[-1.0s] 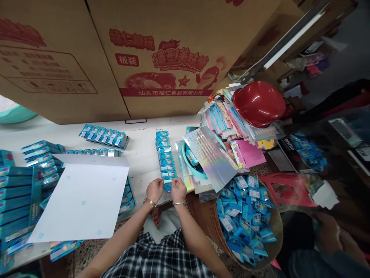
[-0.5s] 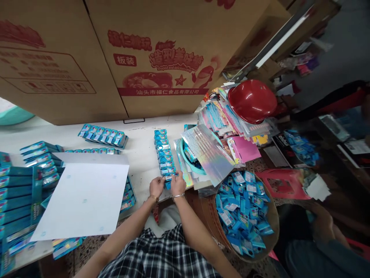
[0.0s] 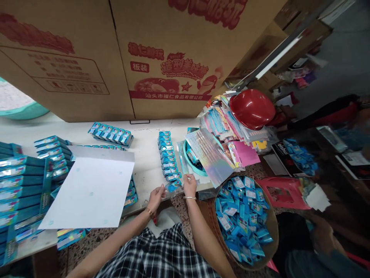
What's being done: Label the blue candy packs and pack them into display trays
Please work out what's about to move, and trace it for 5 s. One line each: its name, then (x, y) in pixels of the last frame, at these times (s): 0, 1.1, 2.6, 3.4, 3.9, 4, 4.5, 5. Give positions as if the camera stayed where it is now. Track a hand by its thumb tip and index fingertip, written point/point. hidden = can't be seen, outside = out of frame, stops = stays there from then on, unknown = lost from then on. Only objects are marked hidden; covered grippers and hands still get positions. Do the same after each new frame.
white-backed holographic sticker sheet: (92, 189) (92, 189) (92, 189) (92, 189) (87, 209) (84, 216) (83, 216) (85, 212)
left hand: (164, 184)/(167, 189) (167, 191)/(169, 192) (167, 182)/(162, 179) (150, 174)/(142, 169) (74, 182)/(90, 179) (85, 180)/(92, 179) (96, 180)/(98, 176) (96, 183)/(99, 176)
right hand: (185, 174)/(184, 176) (177, 186)/(177, 180) (177, 175)/(180, 172) (170, 174)/(174, 164) (118, 178)/(110, 178) (119, 188)/(108, 187) (110, 202)/(107, 199) (110, 180)/(107, 179)

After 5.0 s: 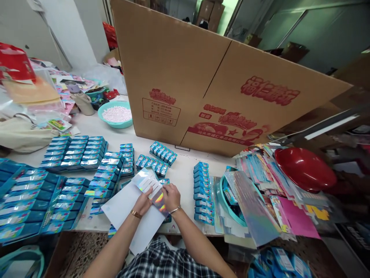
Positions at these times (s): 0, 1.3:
right hand: (163, 188)/(161, 187) (166, 191)/(165, 180)

